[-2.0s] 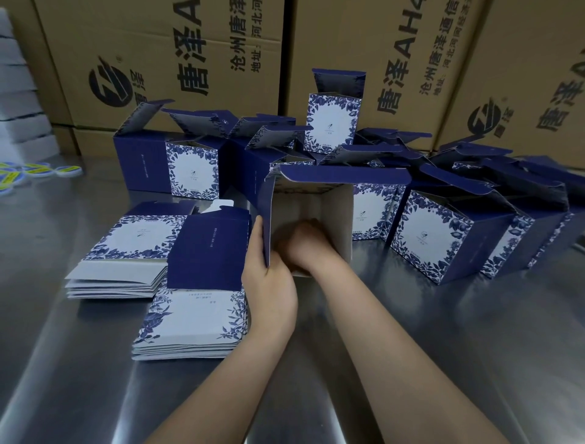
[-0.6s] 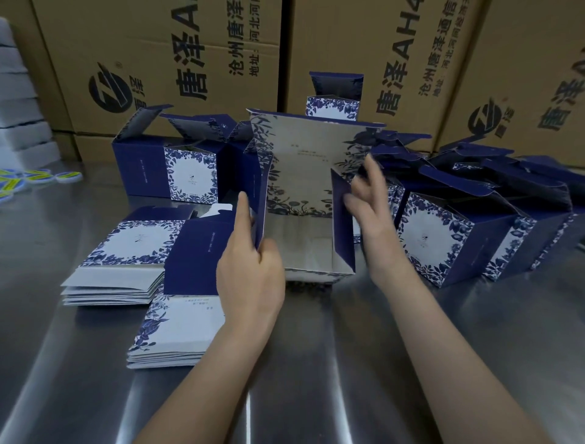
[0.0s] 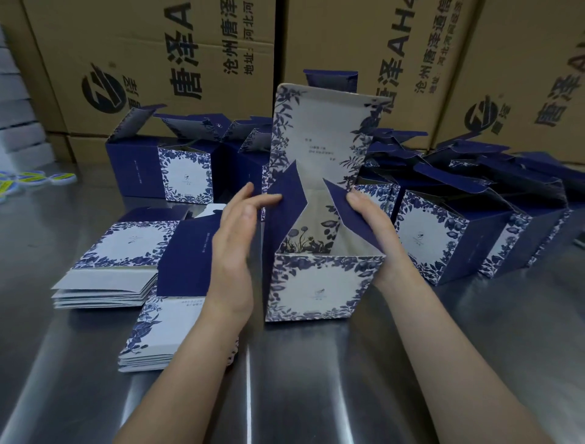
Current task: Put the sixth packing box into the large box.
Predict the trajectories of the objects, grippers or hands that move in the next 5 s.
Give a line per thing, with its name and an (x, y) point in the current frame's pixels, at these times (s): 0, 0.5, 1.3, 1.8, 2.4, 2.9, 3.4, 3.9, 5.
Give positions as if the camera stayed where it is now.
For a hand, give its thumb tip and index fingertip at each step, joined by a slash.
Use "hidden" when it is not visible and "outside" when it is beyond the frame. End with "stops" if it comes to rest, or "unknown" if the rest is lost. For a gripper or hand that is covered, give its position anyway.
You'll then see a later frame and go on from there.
navy and white floral packing box: (320, 247) (310, 258) (306, 260) (306, 259) (306, 260) (306, 259) (303, 255) (298, 260) (296, 251)
left hand: (254, 207)/(284, 195) (273, 236)/(288, 208) (270, 236)/(277, 220) (266, 223)/(279, 212) (263, 233)/(271, 221) (265, 233)/(274, 229) (265, 221)/(243, 180) (250, 214)/(275, 201) (290, 233)/(295, 224)
right hand: (345, 196)/(339, 191) (331, 208)/(335, 192) (331, 232)/(323, 215) (330, 229)/(317, 211) (335, 240)/(332, 226) (332, 236)/(328, 223) (335, 216)/(349, 180) (345, 209)/(321, 208) (312, 236)/(311, 223)

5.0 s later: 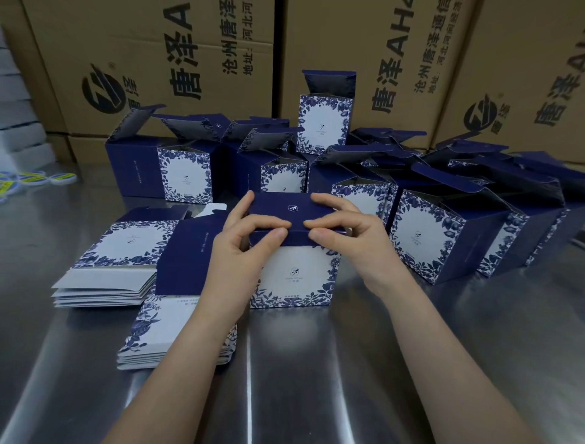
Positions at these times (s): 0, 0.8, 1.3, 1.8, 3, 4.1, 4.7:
navy and white floral packing box: (293, 250) (293, 249) (293, 247) (293, 247) (292, 246) (286, 240) (285, 239)
left hand: (287, 232)/(292, 224) (277, 231)/(281, 225) (275, 225)/(277, 220) (287, 234)/(290, 224) (268, 229)/(278, 214) (259, 220)/(267, 207) (251, 215)/(254, 200)
right hand: (309, 235)/(308, 223) (314, 236)/(313, 227) (320, 235)/(318, 227) (304, 235)/(308, 227) (320, 238)/(316, 225) (311, 236)/(308, 209) (311, 232)/(306, 204)

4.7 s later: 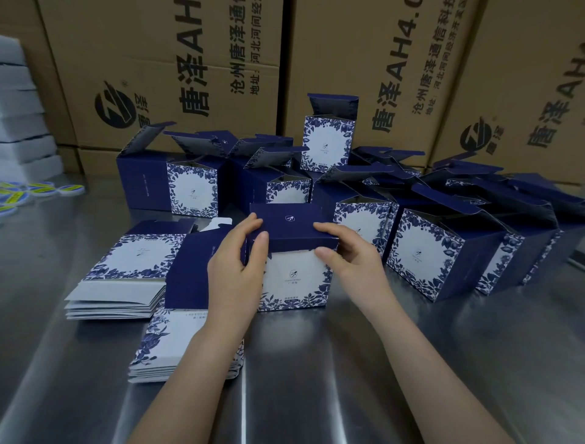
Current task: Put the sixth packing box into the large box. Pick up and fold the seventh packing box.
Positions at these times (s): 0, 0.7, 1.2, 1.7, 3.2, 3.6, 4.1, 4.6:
navy and white floral packing box: (292, 256) (460, 107) (450, 162) (440, 152) stops
navy and white floral packing box: (175, 275) (175, 275) (175, 275) (175, 275) (183, 280) (202, 279) (229, 269) (251, 253)
left hand: (261, 233)/(263, 218) (296, 264)/(311, 277) (298, 267)/(313, 280) (301, 272)/(314, 282) (255, 291)/(236, 263) (267, 267)/(247, 252) (288, 257)/(277, 238) (229, 251)/(206, 221)
right hand: (317, 250)/(313, 222) (505, 106)/(532, 73) (480, 149)/(495, 128) (455, 170)/(502, 137) (294, 284)/(274, 286) (279, 263)/(270, 254) (288, 250)/(271, 241) (318, 264)/(297, 243)

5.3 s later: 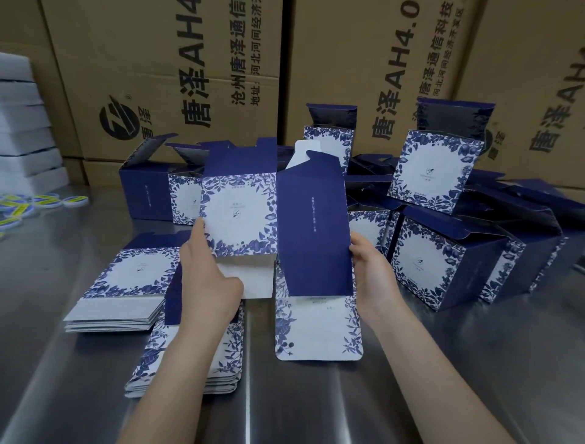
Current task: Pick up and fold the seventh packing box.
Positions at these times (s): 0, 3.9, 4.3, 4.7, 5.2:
navy and white floral packing box: (277, 238) (248, 276) (235, 244) (238, 235) (258, 207)
right hand: (347, 250)/(329, 226) (263, 264)/(268, 213) (280, 263)/(288, 216) (245, 331)/(272, 209) (310, 247)/(313, 196)

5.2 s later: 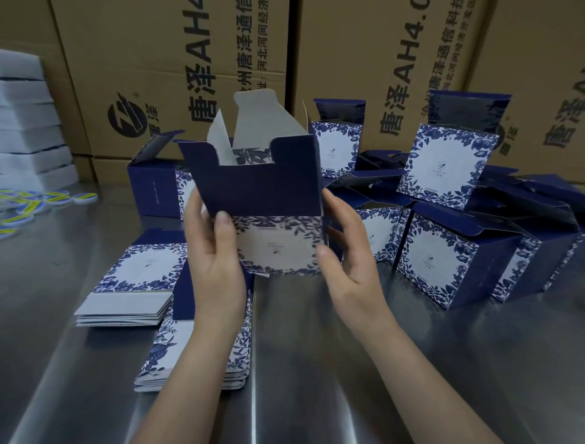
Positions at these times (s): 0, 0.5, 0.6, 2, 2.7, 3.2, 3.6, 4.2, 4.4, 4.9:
navy and white floral packing box: (267, 201) (291, 211) (293, 212) (302, 216) (305, 232) (306, 235) (304, 238) (312, 249) stops
left hand: (220, 211)/(200, 180) (236, 221)/(245, 210) (241, 220)/(244, 205) (267, 244)/(248, 201) (269, 248)/(273, 203) (277, 241)/(280, 214) (276, 240)/(275, 216) (282, 235)/(268, 202) (266, 219)/(265, 197) (266, 222)/(258, 182)
right hand: (319, 243)/(322, 191) (345, 222)/(328, 207) (344, 221)/(328, 209) (340, 239)/(365, 188) (334, 231)/(339, 184) (367, 238)/(347, 185) (341, 228)/(345, 187) (337, 227)/(352, 188) (346, 219)/(345, 189) (350, 218)/(349, 189)

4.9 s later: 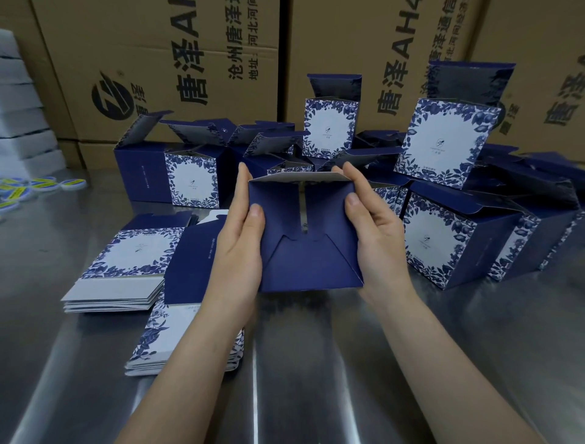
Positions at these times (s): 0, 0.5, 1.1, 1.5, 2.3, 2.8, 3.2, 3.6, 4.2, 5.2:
navy and white floral packing box: (306, 232) (304, 235) (305, 228) (305, 230) (302, 240) (302, 251) (299, 251) (294, 247) (296, 246) (297, 243)
left hand: (256, 201)/(246, 158) (250, 198)/(244, 165) (259, 207)/(244, 163) (260, 209)/(261, 161) (281, 222)/(265, 174) (274, 206)/(277, 198) (271, 206)/(272, 197) (281, 221)/(267, 170) (280, 224)/(264, 172) (283, 228)/(257, 166)
right hand: (344, 196)/(343, 165) (344, 192)/(342, 165) (346, 201)/(349, 158) (344, 203)/(332, 170) (319, 217)/(337, 167) (329, 205)/(327, 195) (317, 213)/(320, 199) (295, 246)/(311, 194) (297, 236)/(319, 193) (301, 235)/(318, 191)

